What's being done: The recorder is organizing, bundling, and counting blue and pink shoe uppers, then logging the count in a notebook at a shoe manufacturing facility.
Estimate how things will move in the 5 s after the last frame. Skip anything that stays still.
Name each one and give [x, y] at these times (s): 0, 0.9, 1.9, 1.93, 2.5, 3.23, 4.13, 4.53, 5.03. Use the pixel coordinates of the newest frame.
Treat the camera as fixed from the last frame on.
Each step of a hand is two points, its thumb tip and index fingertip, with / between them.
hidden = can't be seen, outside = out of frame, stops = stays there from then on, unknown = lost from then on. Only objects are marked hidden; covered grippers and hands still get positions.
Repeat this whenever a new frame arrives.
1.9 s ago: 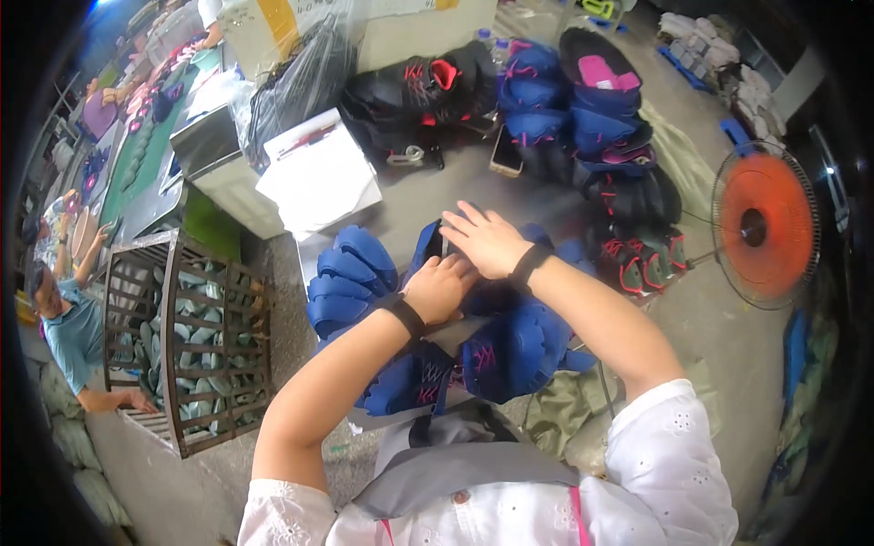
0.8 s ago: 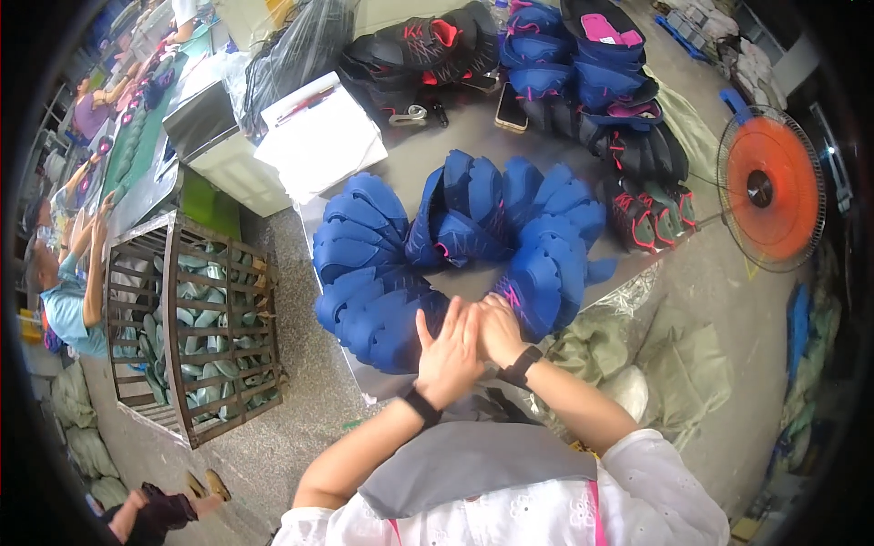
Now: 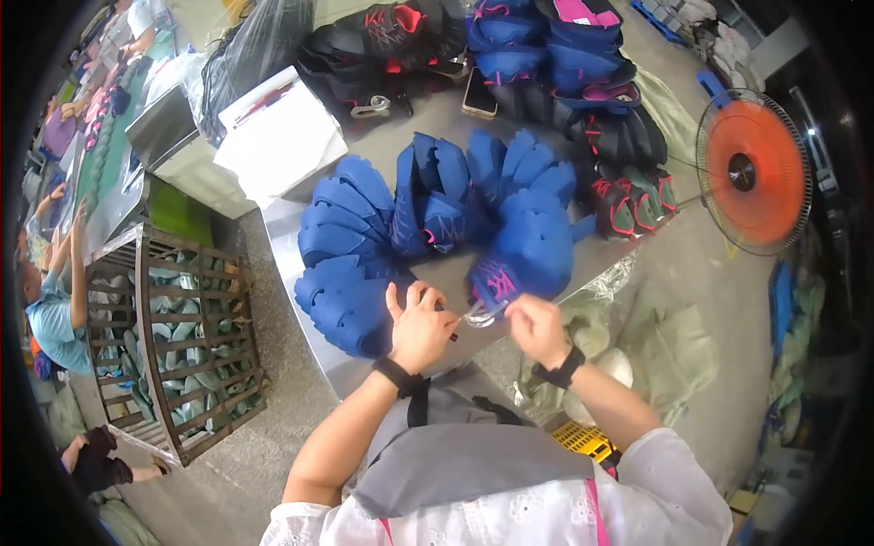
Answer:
stack of blue shoe uppers: [344, 262] [345, 263] [346, 262] [346, 262] [344, 257] [345, 259] [363, 275] [368, 278] [333, 239]
white tie string: [481, 318] [475, 325] [498, 320] [495, 318] [508, 319] [444, 340] [471, 348] [480, 302] [483, 295]
left hand: [453, 324]/[453, 324] [455, 327]/[453, 325] [471, 323]/[475, 317] [471, 323]/[475, 317] [476, 311]/[468, 305] [459, 315]/[458, 309] [423, 425]/[411, 418] [510, 381]/[526, 354] [408, 319]/[430, 298]
right hand: [516, 313]/[511, 315] [486, 303]/[495, 312] [509, 326]/[512, 324] [512, 315]/[514, 314] [603, 321]/[584, 336] [486, 319]/[480, 287] [494, 308]/[495, 304] [493, 312]/[496, 309] [522, 321]/[528, 314]

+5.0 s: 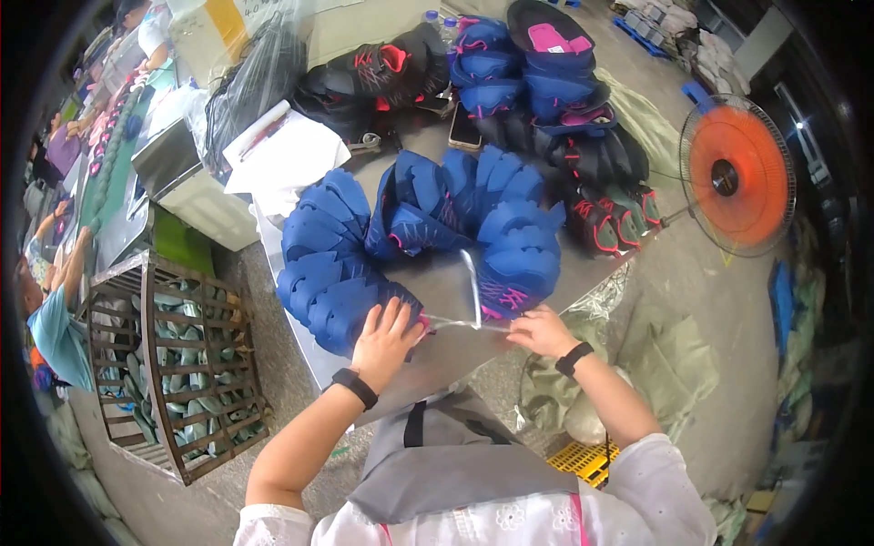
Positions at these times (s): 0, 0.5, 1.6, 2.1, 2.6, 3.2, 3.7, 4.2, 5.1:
stack of blue shoe uppers: [330, 266] [332, 263] [314, 257] [314, 264] [315, 260] [318, 258] [315, 261] [326, 269] [164, 362]
stack of blue shoe uppers: [516, 225] [509, 214] [502, 184] [508, 194] [522, 188] stops
white tie string: [474, 317] [534, 359] hidden hidden [455, 73] hidden hidden hidden hidden
left hand: [402, 340]/[423, 320] [478, 349]/[495, 316] [397, 244]/[406, 229] [398, 247]/[400, 241] [406, 251]/[394, 234] [361, 306]/[323, 263] [361, 334]/[292, 315] [336, 340]/[291, 297] [181, 414]/[176, 398]
right hand: [513, 339]/[519, 333] [534, 324]/[534, 322] [401, 210]/[393, 198] [413, 240]/[416, 240] [473, 134]/[487, 107] [430, 216]/[436, 196] [394, 211]/[379, 195] [394, 232]/[380, 224] [153, 343]/[146, 335]

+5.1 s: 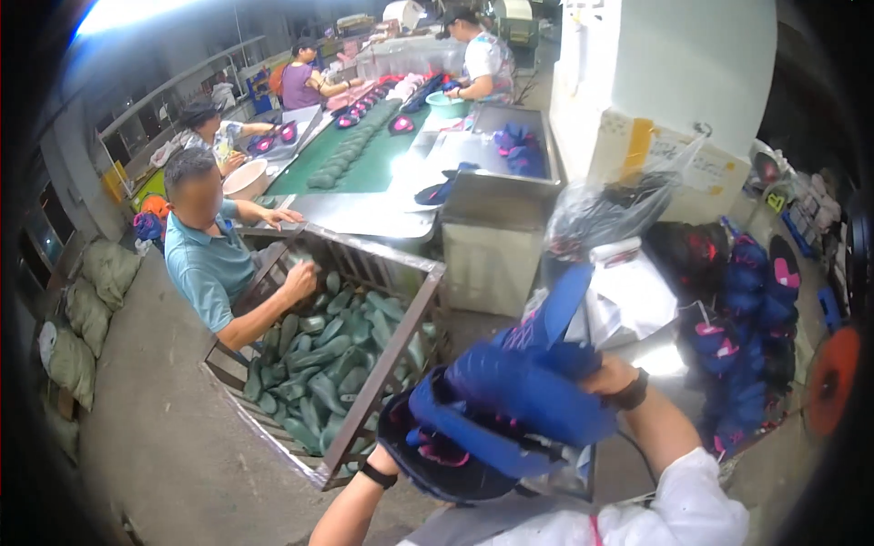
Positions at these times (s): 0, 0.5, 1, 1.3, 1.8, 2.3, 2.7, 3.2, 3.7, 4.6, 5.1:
stack of blue shoe uppers: [505, 396] [467, 234] [480, 103] [475, 139] [481, 153] [481, 153] hidden hidden hidden hidden hidden
stack of blue shoe uppers: [731, 369] [731, 369] [731, 369] [731, 369] [731, 369] [731, 369] [740, 379] [722, 376] [710, 409] outside [169, 478]
white tie string: hidden hidden hidden hidden hidden hidden hidden hidden [756, 447] [210, 524] hidden
left hand: [430, 442]/[431, 424] [452, 317]/[407, 255] [475, 144]/[441, 117] [474, 164]/[449, 148] [507, 132]/[505, 119] [664, 311]/[678, 300] [702, 341]/[712, 329] [705, 359]/[697, 357] [692, 322]/[691, 329] outside [167, 513]/[168, 513]
right hand: [574, 383]/[556, 370] [528, 231]/[509, 218] [509, 97]/[501, 93] [493, 122]/[491, 121] [510, 157]/[502, 153] [632, 398]/[637, 391] [658, 468]/[673, 473] [691, 466]/[705, 469] [762, 455]/[765, 451] [209, 513]/[223, 524] [157, 418]/[159, 424]

